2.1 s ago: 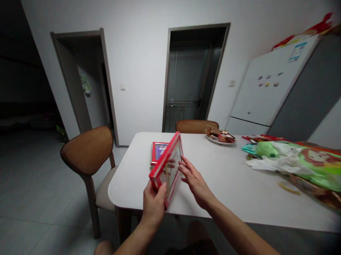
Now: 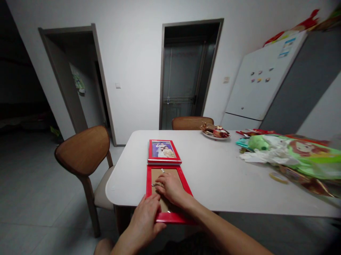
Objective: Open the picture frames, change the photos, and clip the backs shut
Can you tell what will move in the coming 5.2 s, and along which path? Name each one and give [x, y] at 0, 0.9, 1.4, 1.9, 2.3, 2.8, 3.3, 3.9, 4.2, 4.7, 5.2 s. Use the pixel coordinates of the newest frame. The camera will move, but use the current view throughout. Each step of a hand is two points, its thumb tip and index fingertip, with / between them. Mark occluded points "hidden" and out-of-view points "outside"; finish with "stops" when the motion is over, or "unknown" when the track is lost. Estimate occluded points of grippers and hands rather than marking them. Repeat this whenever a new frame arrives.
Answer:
red picture frame: [169, 193] [169, 194] [170, 193] [170, 193] [173, 197] [172, 193] [175, 190] [176, 191] [179, 195] stops
brown frame backing board: [168, 191] [168, 191] [168, 191] [169, 188] [150, 182] [132, 188] [128, 186] stops
photo of couple in red dress and dark suit: hidden hidden hidden hidden hidden [171, 191] [173, 188] [152, 182] [151, 190] [153, 191] [154, 190]
left hand: [163, 228]/[164, 212] [162, 228]/[162, 205] [161, 227]/[162, 205] [162, 221]/[161, 198] [140, 185]/[137, 179] [121, 188]/[119, 184] [163, 209]/[161, 189] [147, 191]/[142, 176] [138, 205]/[136, 195] [139, 207]/[139, 196] [147, 210]/[155, 192]
right hand: [158, 185]/[156, 185] [163, 180]/[159, 174] [167, 206]/[164, 203] [173, 193]/[168, 181] [171, 183]/[168, 173] [188, 187]/[184, 177] [188, 182]/[190, 169] [190, 183]/[188, 169] [193, 185]/[190, 175] [192, 186]/[191, 178] [175, 188]/[171, 179]

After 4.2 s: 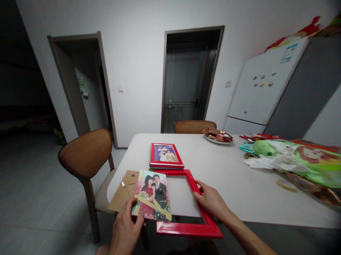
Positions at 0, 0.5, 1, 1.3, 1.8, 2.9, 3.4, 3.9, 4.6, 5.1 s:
brown frame backing board: [128, 191] [128, 191] [128, 191] [128, 191] [128, 191] [128, 191] [128, 191] [136, 189] [175, 198] [180, 200]
photo of couple in red dress and dark suit: [153, 195] [155, 196] [156, 195] [152, 180] [170, 186] [179, 197] [178, 199] [180, 198] hidden hidden
left hand: [140, 210]/[138, 199] [141, 212]/[141, 201] [149, 215]/[157, 197] [145, 195]/[152, 182] [160, 192]/[156, 179] [170, 220]/[172, 207] [157, 215]/[158, 196] [125, 212]/[126, 195] [172, 227]/[172, 209] [177, 228]/[177, 212]
right hand: [197, 191]/[193, 180] [196, 192]/[194, 183] [178, 194]/[174, 184] [175, 191]/[170, 181] [186, 179]/[180, 174] [187, 184]/[189, 186] [184, 186]/[186, 182] [132, 215]/[137, 195] [197, 216]/[184, 201] [199, 216]/[187, 203]

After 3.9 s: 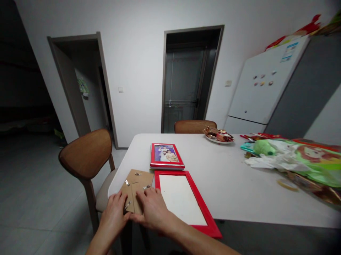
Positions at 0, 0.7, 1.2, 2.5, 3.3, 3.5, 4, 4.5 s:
brown frame backing board: [136, 191] [175, 199] [181, 200] [176, 196] stops
left hand: [126, 213]/[126, 196] [173, 227]/[173, 210] [178, 228]/[177, 213] [174, 237]/[172, 214] [171, 234]/[170, 216] [172, 234]/[170, 210] stops
right hand: [132, 216]/[137, 196] [198, 216]/[185, 201] [200, 216]/[188, 203] [191, 208]/[184, 201] [184, 192]/[181, 189] [184, 191]/[183, 193] [187, 190]/[184, 192] [181, 226]/[175, 220]

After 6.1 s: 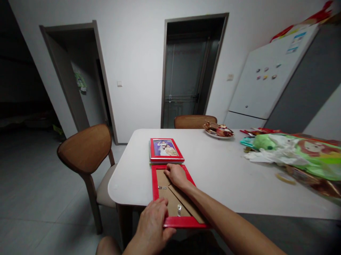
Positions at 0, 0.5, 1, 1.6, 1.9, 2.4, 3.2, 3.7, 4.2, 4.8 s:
red picture frame: [175, 194] [177, 195] [202, 171] [223, 177] [220, 176] stops
red picture frame: [166, 149] [166, 149] [166, 149] [166, 149] [166, 149] [165, 149] [174, 195] [172, 196] [172, 193] [172, 193]
left hand: [171, 232]/[170, 204] [184, 237]/[183, 207] [196, 192]/[195, 168] [219, 199]/[208, 176] [211, 196]/[206, 177] [172, 169]/[167, 166] [184, 227]/[194, 209] [176, 233]/[175, 204] [169, 230]/[164, 213] [168, 228]/[165, 209]
right hand: [165, 170]/[166, 171] [176, 168]/[175, 172] [201, 189]/[187, 189] [233, 170]/[230, 173] [227, 166]/[225, 164] [169, 162]/[167, 158] [188, 180]/[184, 172] [187, 188]/[183, 177] [182, 183]/[178, 181] [174, 208]/[166, 209]

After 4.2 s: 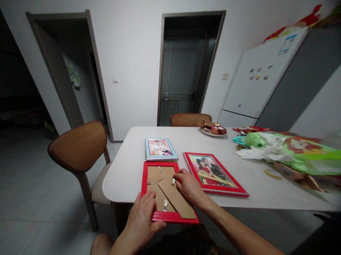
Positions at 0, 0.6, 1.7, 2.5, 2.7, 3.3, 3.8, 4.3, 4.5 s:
red picture frame: [167, 191] [167, 190] [165, 190] [168, 192] [168, 192] [167, 188] [174, 187] [172, 188] [170, 190]
brown frame backing board: [166, 189] [166, 189] [166, 189] [166, 180] [156, 177] [130, 183] [119, 186] stops
purple wedding photo with cream back: hidden hidden hidden hidden hidden [166, 186] [171, 184] [145, 181] [140, 185]
left hand: [163, 227]/[159, 210] [163, 224]/[160, 206] [163, 224]/[159, 202] [160, 201]/[153, 183] [148, 182]/[144, 171] [119, 185]/[117, 176] [168, 206]/[166, 184] [144, 186]/[144, 167] [125, 195]/[120, 180]
right hand: [177, 180]/[173, 178] [169, 205]/[161, 206] [158, 172]/[157, 172] [171, 184]/[166, 172] [162, 182]/[160, 171] [181, 184]/[180, 171] [186, 177]/[185, 163] [182, 177]/[183, 162] [185, 182]/[183, 171]

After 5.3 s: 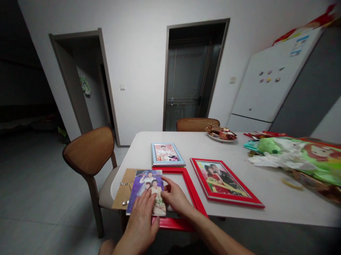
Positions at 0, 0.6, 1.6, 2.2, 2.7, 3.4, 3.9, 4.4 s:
brown frame backing board: [128, 188] [128, 188] [128, 188] [136, 189] [137, 187] [168, 186] [180, 192] [177, 192]
purple wedding photo with cream back: [148, 192] [163, 184] [175, 193] [173, 192] [178, 192] [178, 192] hidden hidden
left hand: [153, 217]/[157, 195] [154, 186]/[150, 176] [173, 223]/[173, 202] [129, 215]/[133, 193] [131, 203]/[134, 193] [161, 211]/[163, 206] [177, 219]/[179, 216] [178, 229]/[177, 210]
right hand: [163, 192]/[160, 177] [176, 181]/[173, 176] [183, 179]/[178, 177] [164, 192]/[161, 187] [136, 209]/[132, 190] [188, 201]/[180, 188] [197, 211]/[190, 197] [189, 190]/[185, 185]

